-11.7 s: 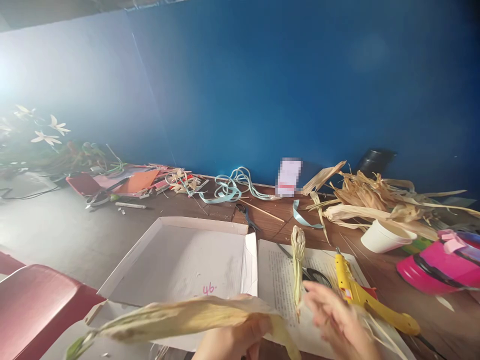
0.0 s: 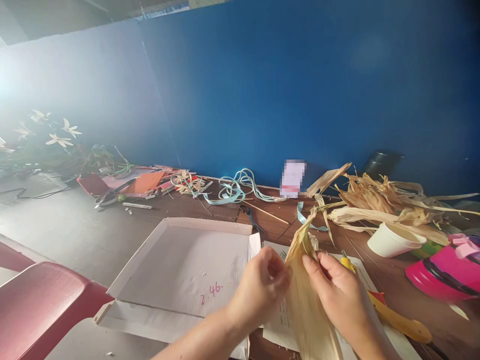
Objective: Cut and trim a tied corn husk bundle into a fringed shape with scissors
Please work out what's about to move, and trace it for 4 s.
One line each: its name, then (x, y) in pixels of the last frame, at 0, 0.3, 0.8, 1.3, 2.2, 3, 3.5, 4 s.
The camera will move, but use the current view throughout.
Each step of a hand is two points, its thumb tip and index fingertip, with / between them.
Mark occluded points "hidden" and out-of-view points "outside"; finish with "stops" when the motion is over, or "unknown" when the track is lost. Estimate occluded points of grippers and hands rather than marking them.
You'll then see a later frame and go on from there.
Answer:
wide pale corn husk: (306, 295) (300, 252) (300, 253) (306, 269) (299, 275) (304, 277) (302, 258) (302, 259)
left hand: (290, 268)/(281, 273) (293, 229)/(290, 228) (290, 226)/(291, 234) (300, 240)/(294, 251) (295, 235)/(291, 247) (310, 256)/(298, 261) (289, 229)/(283, 238) (285, 229)/(282, 240)
right hand: (304, 258)/(309, 275) (304, 223)/(308, 239) (311, 226)/(308, 243) (319, 228)/(317, 242) (307, 230)/(304, 236) (327, 225)/(321, 225) (311, 232)/(311, 240) (317, 231)/(315, 242)

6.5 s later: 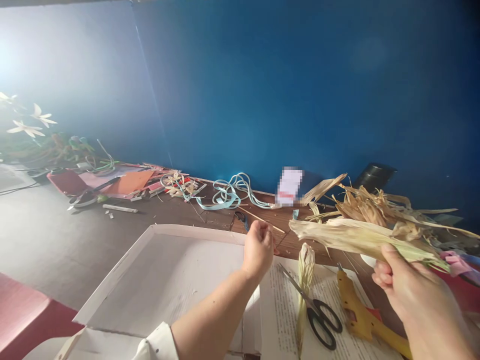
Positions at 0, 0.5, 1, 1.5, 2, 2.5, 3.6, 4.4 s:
wide pale corn husk: (360, 239) (354, 255) (298, 232) (293, 232) (287, 231) (310, 234) (297, 239) (302, 247)
left hand: (272, 228)/(272, 232) (300, 246)/(295, 244) (280, 245)/(281, 239) (280, 250)/(280, 233) (287, 255)/(288, 244) (299, 253)/(294, 263) (299, 256)/(294, 258) (304, 267)/(296, 269)
right hand: (377, 241)/(393, 255) (369, 247)/(394, 265) (328, 267)/(325, 264) (311, 279)/(312, 277) (315, 277)/(314, 276) (311, 253)/(312, 261) (314, 265)/(317, 270) (310, 253)/(310, 252)

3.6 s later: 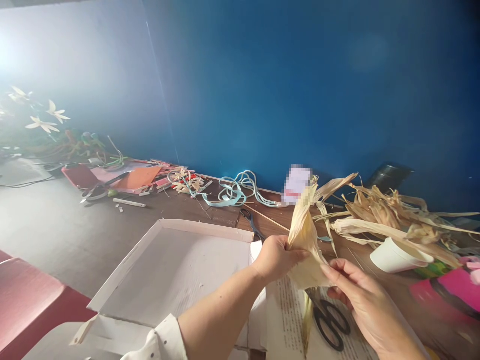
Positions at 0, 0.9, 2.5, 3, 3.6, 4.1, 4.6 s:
wide pale corn husk: (305, 238) (310, 246) (297, 238) (295, 235) (286, 226) (281, 218) (272, 216)
black-handled scissors: (321, 310) (321, 310) hidden hidden (339, 287) (312, 277) (322, 265)
narrow folded corn husk: (308, 312) (308, 312) (308, 312) (308, 312) (308, 312) (311, 264) (330, 296)
left hand: (307, 255)/(301, 257) (312, 266)/(303, 267) (290, 241)/(282, 251) (290, 241)/(286, 248) (284, 230)/(280, 240) (280, 224)/(279, 232) (274, 219)/(274, 228)
right hand: (323, 264)/(325, 270) (319, 252)/(319, 251) unknown

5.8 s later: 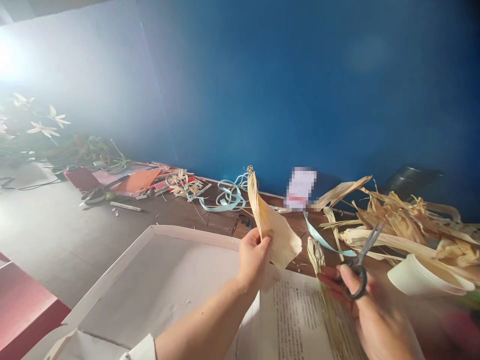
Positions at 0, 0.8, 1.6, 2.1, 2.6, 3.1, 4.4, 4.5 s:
wide pale corn husk: (271, 226) (283, 236) (300, 250) (308, 249) (314, 248) (282, 227) stops
black-handled scissors: hidden (344, 277) (356, 278) (349, 288) hidden hidden (320, 295) (320, 295)
left hand: (273, 229)/(273, 239) (282, 243)/(276, 248) (297, 246)/(289, 263) (298, 259)/(295, 265) (294, 256)/(287, 266) (273, 235)/(269, 242) (275, 241)/(269, 244) (276, 241)/(270, 244)

